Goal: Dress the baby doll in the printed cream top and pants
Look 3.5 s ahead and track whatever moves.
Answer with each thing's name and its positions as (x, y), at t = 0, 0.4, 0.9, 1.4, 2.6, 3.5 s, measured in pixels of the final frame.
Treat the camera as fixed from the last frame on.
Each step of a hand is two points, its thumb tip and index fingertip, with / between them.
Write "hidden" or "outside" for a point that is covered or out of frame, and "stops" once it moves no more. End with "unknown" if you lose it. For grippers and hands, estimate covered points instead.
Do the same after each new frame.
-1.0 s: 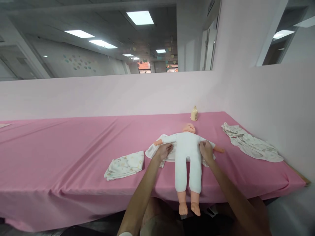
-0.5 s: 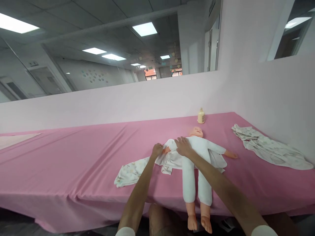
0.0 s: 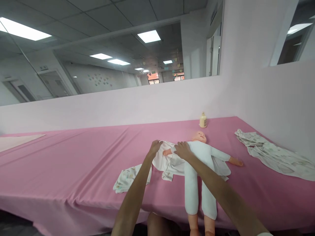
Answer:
baby doll with white cloth body: (198, 165) (199, 165) (197, 165) (195, 165) (194, 156) (188, 159)
printed cream baby top: (175, 163) (175, 163) (180, 158) (179, 153) (192, 153) (204, 161)
left hand: (163, 142)/(162, 145) (168, 139)/(166, 142) (182, 141)/(182, 139) (177, 162)/(181, 156) (214, 150)/(219, 147) (207, 147)/(208, 142)

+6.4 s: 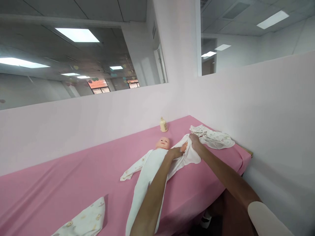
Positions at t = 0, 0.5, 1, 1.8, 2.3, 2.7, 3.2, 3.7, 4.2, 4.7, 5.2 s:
baby doll with white cloth body: (152, 175) (158, 172) (162, 171) (164, 174) stops
printed cream baby top: (172, 161) (171, 160) (166, 157) (164, 160) (164, 160) (164, 166) stops
left hand: (185, 153)/(181, 151) (182, 154)/(181, 149) (175, 151)/(174, 150) (145, 184)/(146, 187) (157, 177)/(161, 176) unknown
right hand: (187, 133)/(188, 136) (185, 145)/(184, 143) (182, 158)/(180, 153) (162, 169)/(159, 167) (167, 171)/(163, 173) (161, 151)/(167, 148) (166, 143)/(164, 145) (163, 148)/(161, 149) stops

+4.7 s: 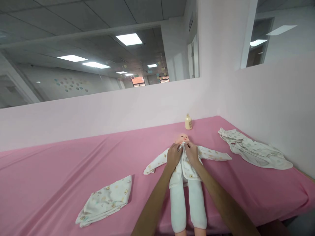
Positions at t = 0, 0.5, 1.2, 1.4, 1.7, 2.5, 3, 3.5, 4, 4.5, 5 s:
right hand: (185, 144)/(182, 144) (185, 146)/(182, 145) (183, 147)/(181, 147) (183, 148)/(181, 147) (184, 149)/(180, 147) (184, 151)/(179, 152) (184, 152)/(179, 153) (184, 151)/(181, 148) (189, 146)/(186, 148) stops

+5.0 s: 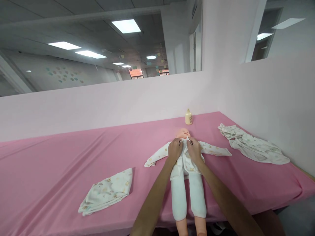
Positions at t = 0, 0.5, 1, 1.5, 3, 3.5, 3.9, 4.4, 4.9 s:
left hand: (180, 142)/(182, 142) (181, 141)/(182, 143) (181, 141)/(182, 145) (182, 142)/(183, 144) (181, 141)/(182, 144) (181, 148)/(181, 145) (178, 149)/(178, 151) (179, 148)/(181, 148) (181, 149)/(183, 150)
right hand: (189, 141)/(186, 141) (188, 141)/(186, 143) (187, 141)/(185, 144) (186, 141)/(184, 143) (183, 146)/(179, 142) (188, 147)/(186, 145) (186, 147)/(188, 146) (189, 148)/(188, 150) (192, 151)/(190, 152)

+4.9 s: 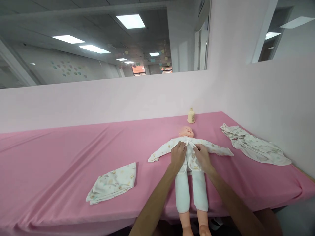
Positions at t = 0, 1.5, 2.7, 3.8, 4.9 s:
left hand: (184, 146)/(186, 148) (186, 147)/(190, 149) (185, 152)/(186, 151) (184, 157)/(186, 156) (187, 155)/(187, 157)
right hand: (195, 148)/(193, 149) (191, 150)/(186, 147) (190, 155)/(190, 150) (194, 156)/(191, 160) (196, 155)/(191, 155)

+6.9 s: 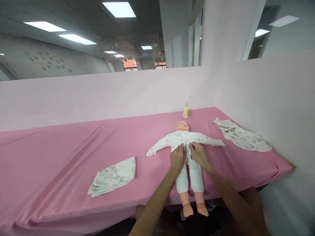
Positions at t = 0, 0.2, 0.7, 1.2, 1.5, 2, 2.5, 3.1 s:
left hand: (183, 148)/(183, 145) (183, 149)/(184, 145) (183, 150)/(184, 145) (183, 149)/(184, 146) (183, 149)/(184, 147) (183, 149)/(187, 149) (183, 147)/(185, 152) (182, 150)/(184, 149)
right hand: (190, 144)/(191, 151) (189, 145)/(190, 152) (188, 146)/(187, 151) (189, 147)/(186, 147) (186, 147)/(185, 147) (186, 147)/(185, 147) (187, 149)/(185, 150) (188, 152)/(182, 149)

